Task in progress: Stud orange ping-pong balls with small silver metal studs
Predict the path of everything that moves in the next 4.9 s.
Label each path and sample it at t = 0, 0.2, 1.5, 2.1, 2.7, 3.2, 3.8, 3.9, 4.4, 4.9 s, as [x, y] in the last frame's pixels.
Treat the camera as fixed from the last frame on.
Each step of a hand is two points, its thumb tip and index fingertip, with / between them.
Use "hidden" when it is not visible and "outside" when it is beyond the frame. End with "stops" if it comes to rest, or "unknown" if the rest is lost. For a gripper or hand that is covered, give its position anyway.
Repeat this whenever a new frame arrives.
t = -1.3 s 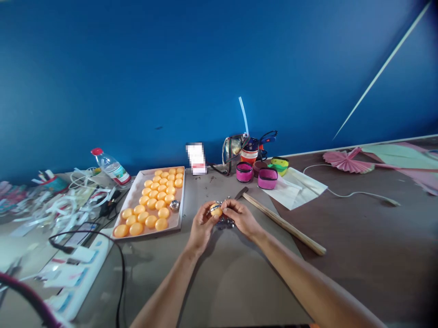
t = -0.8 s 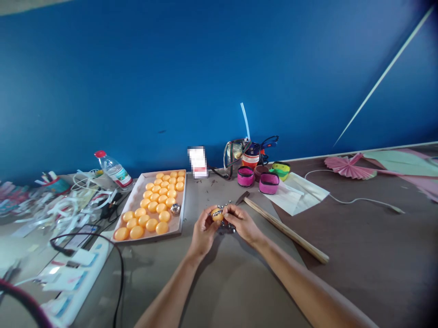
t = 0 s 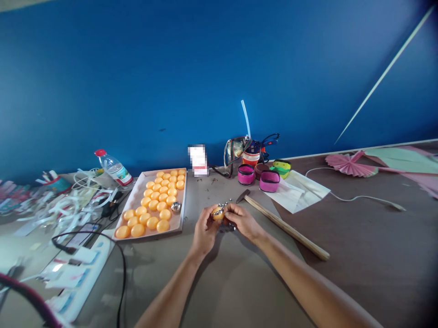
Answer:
left hand: [222, 219]/[218, 207] [222, 220]/[219, 208] [218, 216]/[213, 206] [214, 214]/[213, 208] [216, 214]/[213, 206] [216, 214]/[212, 206] [220, 216]/[215, 207] [221, 217]/[215, 207] [221, 218]/[216, 207] [222, 221]/[217, 209]
right hand: [224, 214]/[226, 215] [224, 214]/[226, 216] [229, 216]/[227, 209] [228, 214]/[225, 214] [230, 209]/[227, 213] [228, 204]/[229, 209] [224, 211]/[226, 213] stops

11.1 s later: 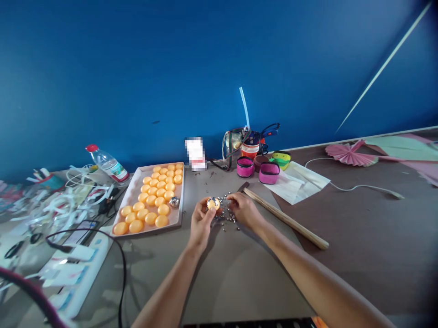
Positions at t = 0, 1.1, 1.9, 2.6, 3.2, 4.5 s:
right hand: [230, 205]/[227, 201] [227, 203]/[225, 204] [225, 203]/[224, 206] [229, 205]/[222, 203] [227, 203]/[223, 204] [221, 207]/[222, 208]

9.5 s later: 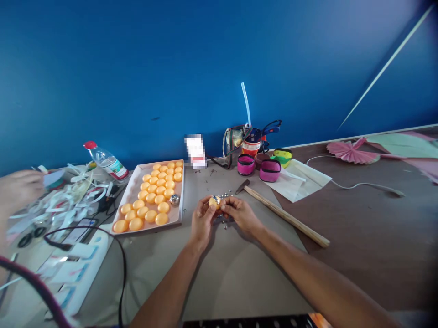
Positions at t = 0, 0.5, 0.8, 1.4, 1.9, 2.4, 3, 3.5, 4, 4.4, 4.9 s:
right hand: [221, 207]/[222, 208] [221, 208]/[223, 209] [221, 207]/[223, 209] [220, 206]/[223, 208] [223, 202]/[225, 206] [225, 213]/[224, 211] [230, 208]/[225, 208] [221, 206]/[222, 205] stops

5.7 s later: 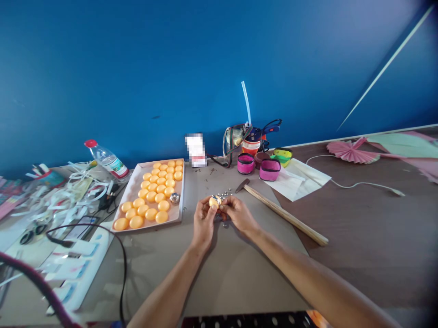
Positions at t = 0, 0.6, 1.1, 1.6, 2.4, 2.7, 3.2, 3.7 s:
left hand: [215, 205]/[214, 199] [207, 199]/[210, 196] [212, 204]/[212, 192] [213, 203]/[211, 196] [207, 200]/[205, 192] stops
right hand: [219, 206]/[223, 207] [234, 199]/[230, 194] [232, 200]/[228, 194] [231, 199]/[226, 194] [233, 196]/[228, 192] [235, 195]/[229, 189] [237, 195]/[231, 191] [238, 195]/[233, 196]

